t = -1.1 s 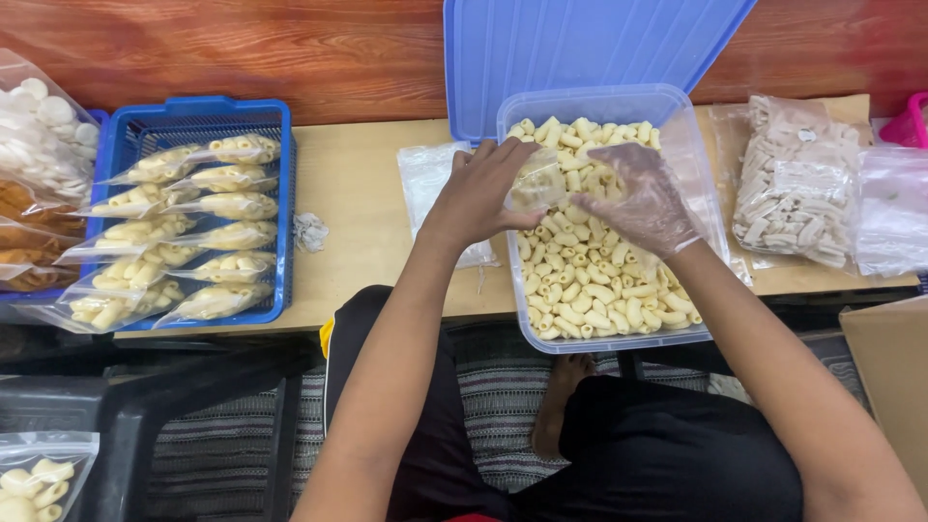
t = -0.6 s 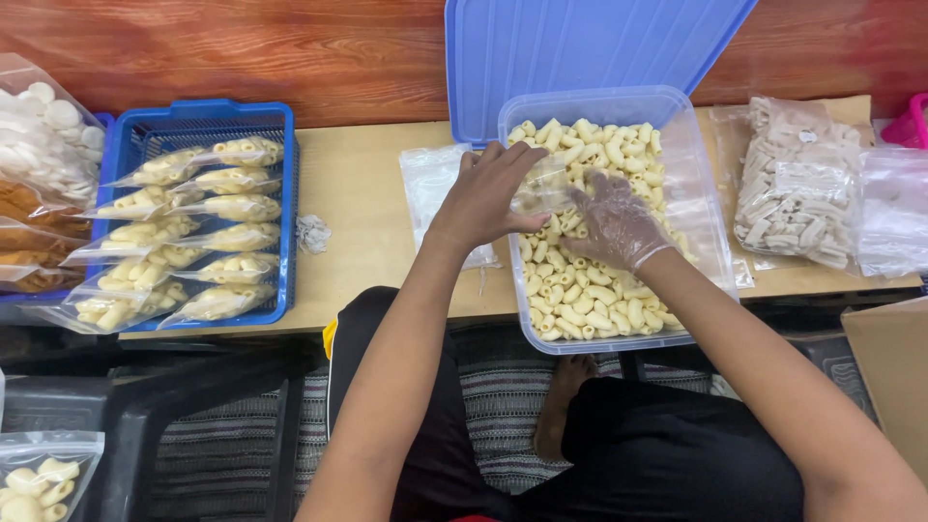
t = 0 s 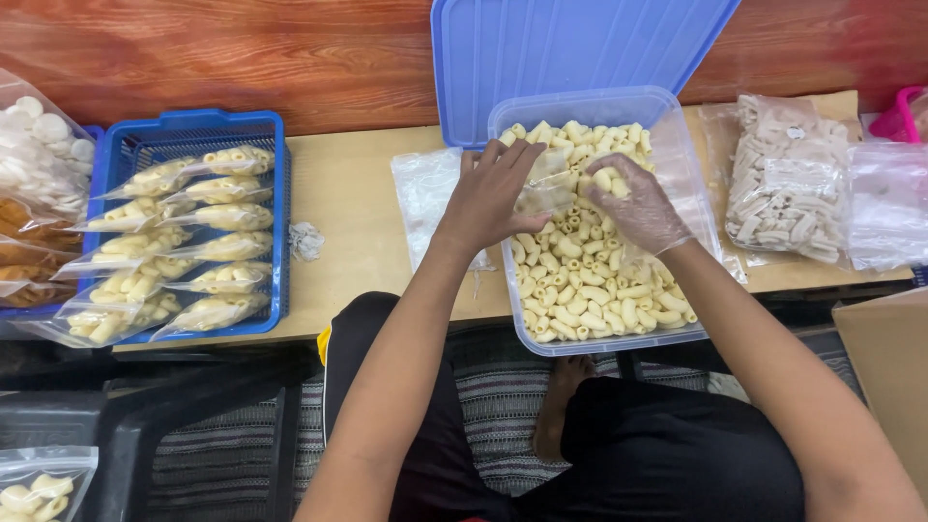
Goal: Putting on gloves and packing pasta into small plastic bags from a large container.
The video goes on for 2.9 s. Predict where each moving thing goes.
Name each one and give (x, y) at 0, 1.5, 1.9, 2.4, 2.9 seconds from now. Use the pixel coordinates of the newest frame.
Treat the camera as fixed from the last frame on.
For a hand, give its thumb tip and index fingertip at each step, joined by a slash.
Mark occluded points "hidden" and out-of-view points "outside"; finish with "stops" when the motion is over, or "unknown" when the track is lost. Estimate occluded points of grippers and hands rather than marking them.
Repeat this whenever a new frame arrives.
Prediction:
handful of macaroni pasta: (610, 181) (550, 191) (547, 191) (542, 185) (541, 187)
right hand: (583, 188)/(583, 162) (573, 190)/(575, 174) (557, 217)/(581, 160) (549, 252)/(551, 212) (564, 237)/(567, 200)

